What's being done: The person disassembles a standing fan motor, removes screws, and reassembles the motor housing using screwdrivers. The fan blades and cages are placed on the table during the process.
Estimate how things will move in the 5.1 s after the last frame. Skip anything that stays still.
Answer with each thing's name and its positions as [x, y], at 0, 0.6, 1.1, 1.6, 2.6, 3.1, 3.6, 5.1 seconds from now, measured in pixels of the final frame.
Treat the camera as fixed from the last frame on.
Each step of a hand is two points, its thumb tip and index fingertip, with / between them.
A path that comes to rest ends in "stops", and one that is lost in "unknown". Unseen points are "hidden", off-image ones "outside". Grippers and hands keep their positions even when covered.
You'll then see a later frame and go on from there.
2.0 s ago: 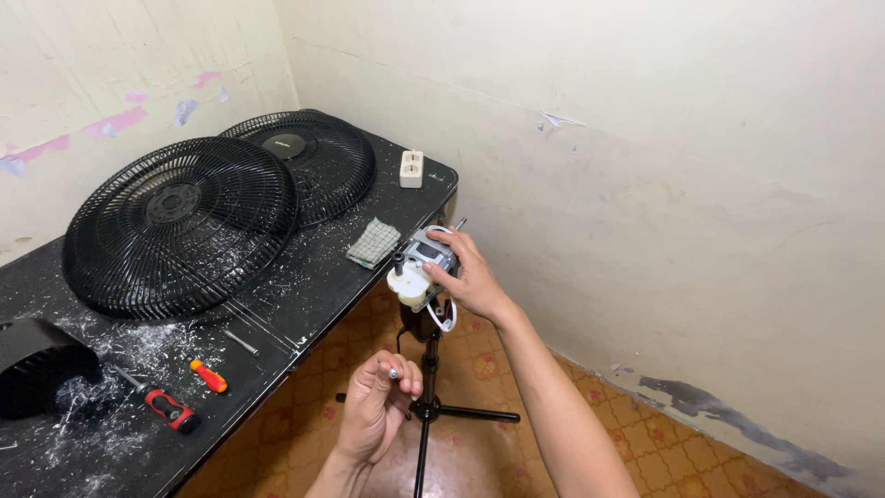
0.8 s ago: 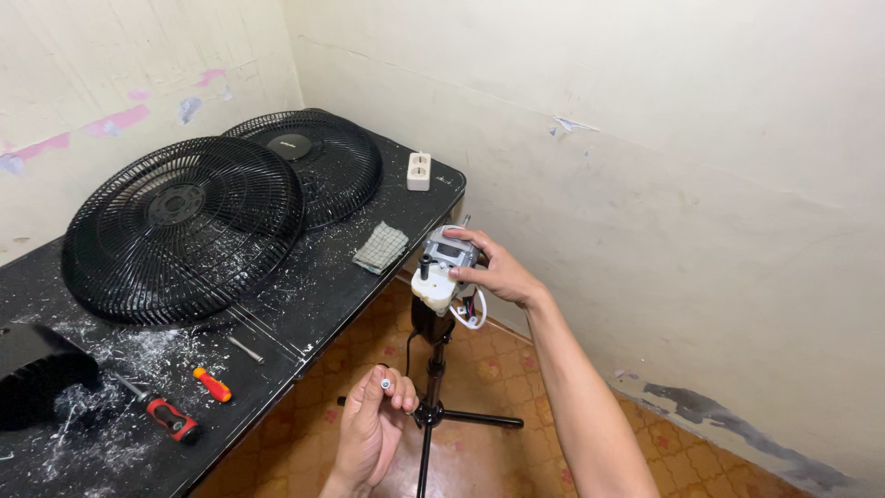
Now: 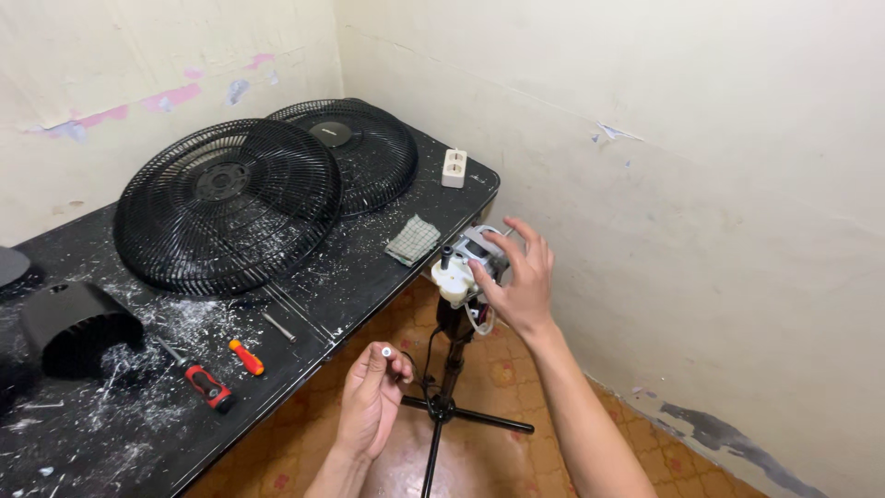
small silver screw: [386, 351] [284, 386] [123, 458] [130, 467] [129, 436] [160, 436] [177, 421] [346, 377]
small silver screw: hidden hidden hidden hidden [141, 434] [173, 433] [175, 424] hidden
left hand: [377, 348]/[390, 358] [271, 385]/[292, 382] outside outside [124, 436]/[143, 428] [157, 431]/[177, 426] [156, 427]/[174, 423] [227, 404]/[212, 396]
right hand: [474, 266]/[490, 237] [286, 399]/[281, 382] [127, 465]/[128, 456] [130, 471]/[133, 462] [132, 443]/[124, 429] [161, 439]/[155, 425] [185, 424]/[180, 411] [349, 381]/[351, 371]

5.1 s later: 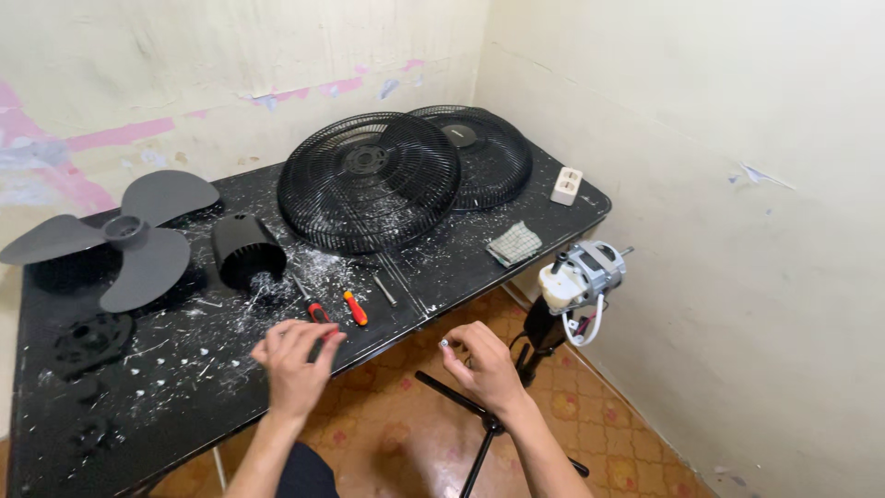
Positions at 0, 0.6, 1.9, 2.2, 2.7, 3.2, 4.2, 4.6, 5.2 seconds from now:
left hand: [342, 339]/[333, 328] [523, 362]/[517, 354] [542, 316]/[538, 314] [543, 312]/[538, 311] [541, 310]/[540, 308] [547, 307]/[546, 306] [551, 306]/[553, 303] [552, 309]/[551, 304] [549, 314]/[553, 306]
right hand: [445, 348]/[449, 339] [528, 370]/[533, 361] [574, 283]/[588, 254] [570, 282]/[585, 255] [570, 284]/[586, 256] stops

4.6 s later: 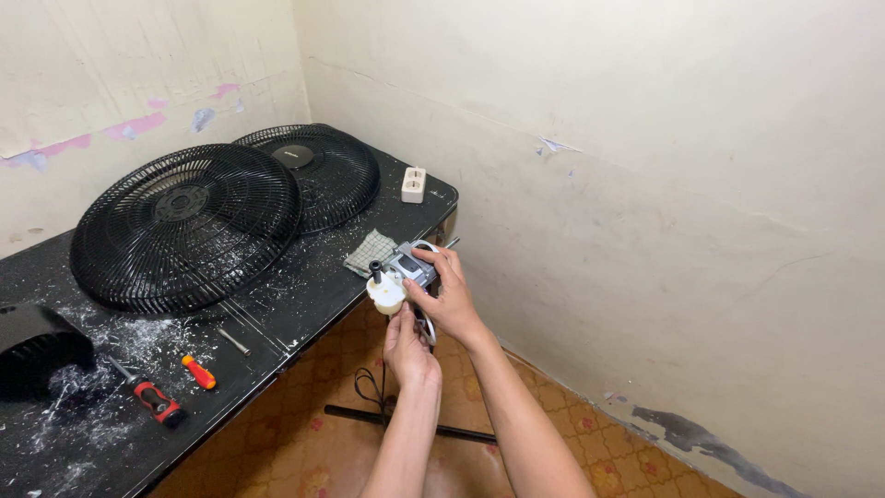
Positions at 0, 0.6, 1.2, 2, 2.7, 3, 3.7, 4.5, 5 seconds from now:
red and black screwdriver: [149, 396] [149, 396] [149, 396] [138, 389] [143, 401] [152, 394] [362, 382] [374, 376] [392, 370]
left hand: [406, 308]/[406, 303] [403, 313]/[407, 305] [390, 322]/[406, 307] [172, 379]/[148, 381] [158, 397]/[137, 399] [158, 395]/[141, 385] [373, 365]/[387, 331] [389, 344]/[402, 321] [401, 331]/[416, 302]
right hand: [407, 284]/[416, 252] [406, 285]/[416, 251] [407, 308]/[418, 248] [410, 305]/[419, 246] [411, 307]/[419, 246] [414, 306]/[421, 247] stops

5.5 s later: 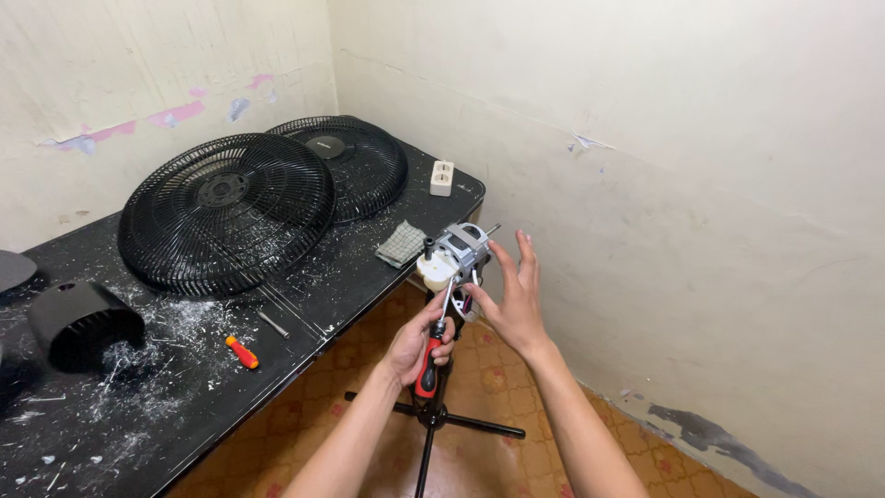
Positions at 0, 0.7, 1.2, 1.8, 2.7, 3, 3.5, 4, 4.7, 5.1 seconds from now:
red and black screwdriver: [431, 350] [436, 348] [452, 356] [459, 355] [455, 348] [457, 351] [477, 362] [495, 348] [483, 334] [481, 335]
left hand: [439, 312]/[453, 285] [443, 310]/[456, 283] [427, 296]/[452, 283] [434, 293]/[459, 284] [410, 239]/[423, 222] [438, 268]/[447, 264] [450, 282]/[454, 278] [438, 270]/[448, 268] [475, 303]/[490, 309] [466, 314]/[471, 323]
right hand: [470, 288]/[494, 249] [425, 369]/[451, 355] [456, 378]/[463, 332] [455, 367]/[464, 330] [454, 360]/[464, 331] [457, 363]/[466, 335] [477, 375]/[485, 344] [498, 358]/[500, 336] [495, 337]/[482, 336] [467, 361]/[486, 339]

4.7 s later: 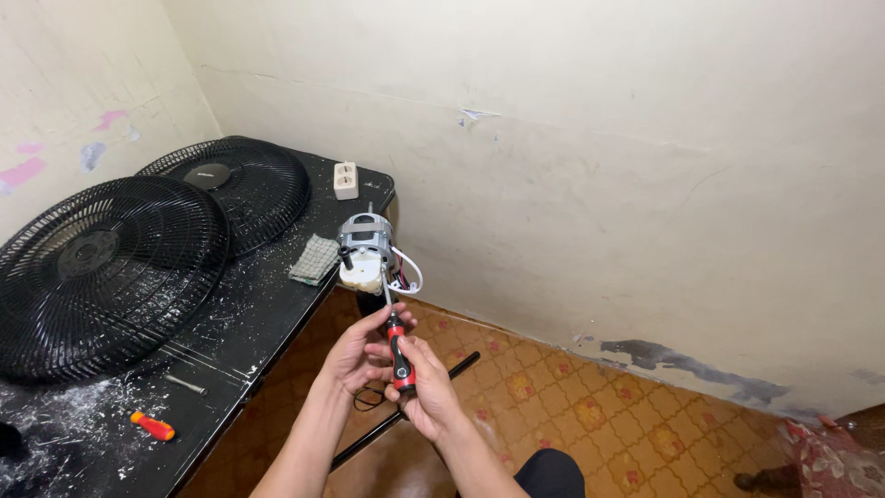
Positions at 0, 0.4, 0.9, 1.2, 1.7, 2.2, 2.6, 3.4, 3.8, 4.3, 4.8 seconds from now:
red and black screwdriver: [396, 336] [397, 336] [405, 330] [407, 333] [415, 341] [407, 334] [419, 340] [410, 338] [409, 342] [402, 335] [401, 324]
left hand: [384, 306]/[403, 307] [381, 319]/[391, 326] [381, 219]/[379, 216] [377, 221]/[374, 221] [380, 225]/[378, 225] [378, 228]/[373, 233] [375, 229]/[372, 233] [376, 230]/[373, 236] [340, 227]/[332, 229] [392, 308]/[411, 318] [337, 298]/[339, 314]
right hand: [407, 336]/[397, 338] [388, 367]/[404, 338] [400, 346]/[417, 321] [418, 336]/[398, 333] [412, 339]/[408, 340] [416, 326]/[399, 331] [414, 338]/[418, 324] [418, 334]/[406, 326] [413, 334]/[409, 339] [408, 323]/[404, 330] [401, 371]/[410, 327]

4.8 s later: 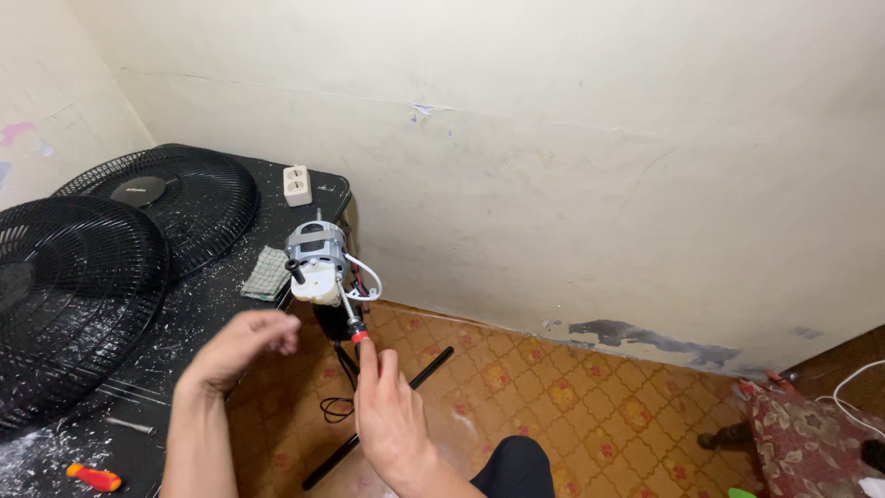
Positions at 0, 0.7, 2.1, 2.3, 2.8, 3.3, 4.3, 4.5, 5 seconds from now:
red and black screwdriver: [361, 339] [360, 342] [370, 347] [368, 347] [379, 352] [373, 341] [365, 349] [372, 342] [367, 337]
left hand: [290, 317]/[295, 333] [315, 232]/[317, 229] [313, 237]/[318, 241] [312, 237]/[317, 240] [314, 238]/[316, 242] [311, 238]/[316, 240] [309, 237]/[313, 241] [295, 247]/[304, 237] [347, 309]/[371, 315]
right hand: [365, 388]/[371, 340] [356, 376]/[368, 339] [370, 359]/[377, 327] [370, 359]/[371, 336] [379, 364]/[382, 344] [382, 371]/[373, 337] [372, 354]/[366, 340] [386, 341]/[371, 332] [381, 325]/[367, 331]

